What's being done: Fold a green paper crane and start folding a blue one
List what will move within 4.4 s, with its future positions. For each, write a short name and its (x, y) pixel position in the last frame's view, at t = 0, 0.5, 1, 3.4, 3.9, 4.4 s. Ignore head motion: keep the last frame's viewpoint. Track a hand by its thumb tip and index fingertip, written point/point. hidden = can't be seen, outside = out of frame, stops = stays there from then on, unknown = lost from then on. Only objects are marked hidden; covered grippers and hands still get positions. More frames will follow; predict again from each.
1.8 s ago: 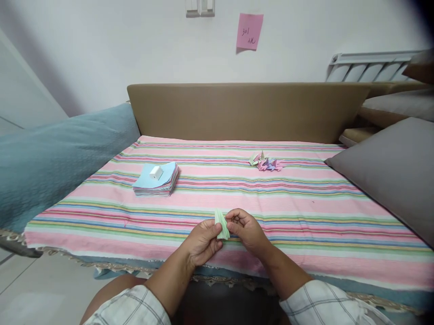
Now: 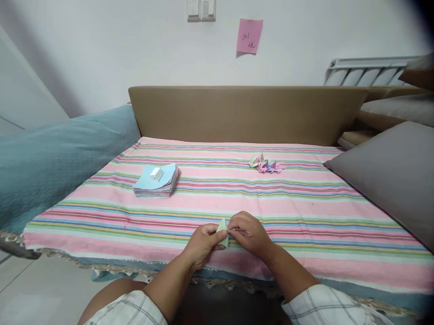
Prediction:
green paper crane: (223, 231) (220, 227) (218, 223) (210, 221) (216, 222) (222, 214)
left hand: (229, 233)/(229, 233) (226, 228)/(225, 230) (223, 225)/(224, 224) (214, 213)/(212, 214) (218, 215)/(217, 217) (224, 223)/(221, 222)
right hand: (229, 230)/(229, 232) (229, 230)/(226, 229) (226, 228)/(223, 225) unknown

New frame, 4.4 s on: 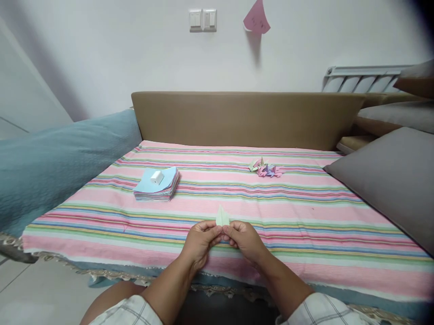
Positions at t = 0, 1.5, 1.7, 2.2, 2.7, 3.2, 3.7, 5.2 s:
green paper crane: (222, 218) (221, 226) (222, 225) (225, 225) (225, 226) (222, 225) (222, 225) (223, 231)
left hand: (224, 228)/(221, 226) (219, 226)/(220, 233) (221, 228)/(222, 234) (220, 229)/(225, 234) (219, 230)/(223, 237) (221, 228)/(214, 223) (221, 227)/(222, 226) (222, 226)/(223, 237)
right hand: (222, 226)/(226, 237) (225, 227)/(224, 229) (225, 227)/(225, 225) (227, 226)/(226, 224) (227, 224)/(226, 221) (224, 225)/(223, 224) (226, 223)/(224, 222) (226, 225)/(222, 235)

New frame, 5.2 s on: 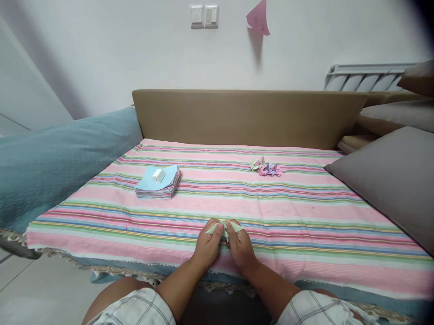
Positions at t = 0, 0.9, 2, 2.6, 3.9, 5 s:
green paper crane: (224, 228) (223, 229) (222, 224) (220, 222) (220, 222) (270, 181)
left hand: (223, 223)/(224, 234) (221, 221)/(224, 232) (215, 213)/(222, 233) (213, 213)/(223, 224) (215, 214)/(213, 215) (211, 213)/(210, 216)
right hand: (227, 222)/(223, 232) (226, 222)/(224, 234) (231, 215)/(227, 234) (235, 213)/(231, 224) (227, 221)/(227, 224) (278, 181)/(276, 184)

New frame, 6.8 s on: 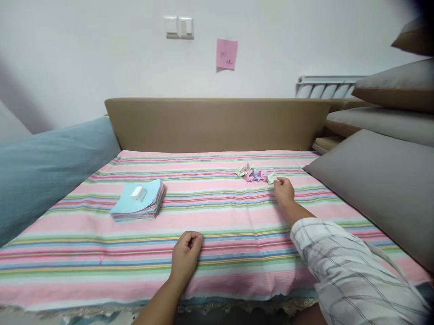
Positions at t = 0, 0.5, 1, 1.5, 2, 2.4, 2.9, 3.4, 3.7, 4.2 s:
light blue paper sheet: (136, 199) (136, 199) (136, 199) (136, 199) (136, 199) (136, 199) (141, 196) (137, 191) (148, 174) (159, 202)
left hand: (201, 236)/(201, 240) (200, 235)/(200, 239) (200, 234)/(200, 239) (162, 216)/(164, 212) (150, 214)/(145, 202) (147, 212)/(143, 201) (149, 206)/(146, 201) (140, 193)/(137, 201) (132, 173)/(135, 177) (141, 198)/(140, 205)
right hand: (274, 181)/(276, 179) (273, 179)/(273, 181) (277, 179)/(278, 179) (266, 189)/(267, 184) (239, 235)/(237, 232) (237, 234)/(236, 232) (234, 235)/(233, 233) stops

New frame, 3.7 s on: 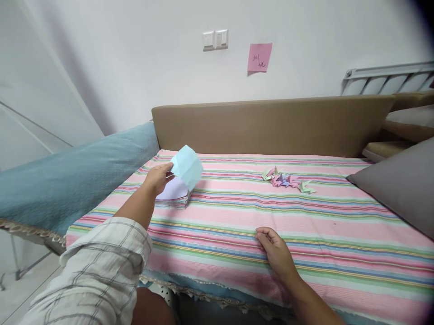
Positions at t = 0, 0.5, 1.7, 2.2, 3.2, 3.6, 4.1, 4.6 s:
light blue paper sheet: (186, 167) (192, 192) (241, 239) (244, 243) (242, 231) stops
left hand: (173, 165)/(175, 170) (178, 188)/(176, 193) (250, 261)/(252, 261) (232, 263)/(234, 241) (219, 235)/(214, 241) (219, 234)/(220, 229) (253, 278)/(254, 249) (252, 277)/(253, 249)
right hand: (257, 233)/(256, 232) (258, 233)/(256, 232) (263, 247)/(252, 234) (265, 247)/(252, 238) (264, 236)/(268, 243) (264, 237)/(271, 244) (263, 237)/(270, 243) (257, 248)/(249, 239)

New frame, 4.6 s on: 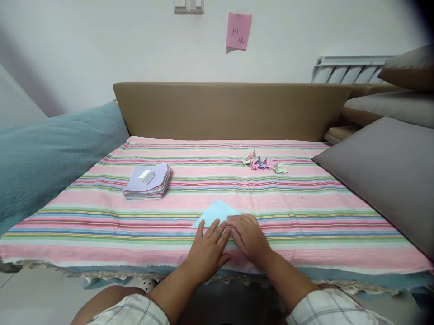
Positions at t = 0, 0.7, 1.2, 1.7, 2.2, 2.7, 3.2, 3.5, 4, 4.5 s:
left hand: (231, 256)/(232, 231) (231, 255)/(233, 230) (232, 255)/(233, 230) (219, 256)/(226, 232) (202, 251)/(206, 233) (199, 226)/(199, 217) (192, 222)/(199, 223) (214, 238)/(219, 227) (208, 231)/(213, 229) (204, 229)/(211, 228)
right hand: (235, 229)/(227, 222) (252, 222)/(245, 210) (240, 231)/(228, 221) (245, 227)/(235, 220) (246, 223)/(240, 222) (242, 222)/(241, 213) (247, 223)/(241, 224) (250, 219)/(243, 218) (241, 231)/(236, 231) (238, 236)/(230, 225)

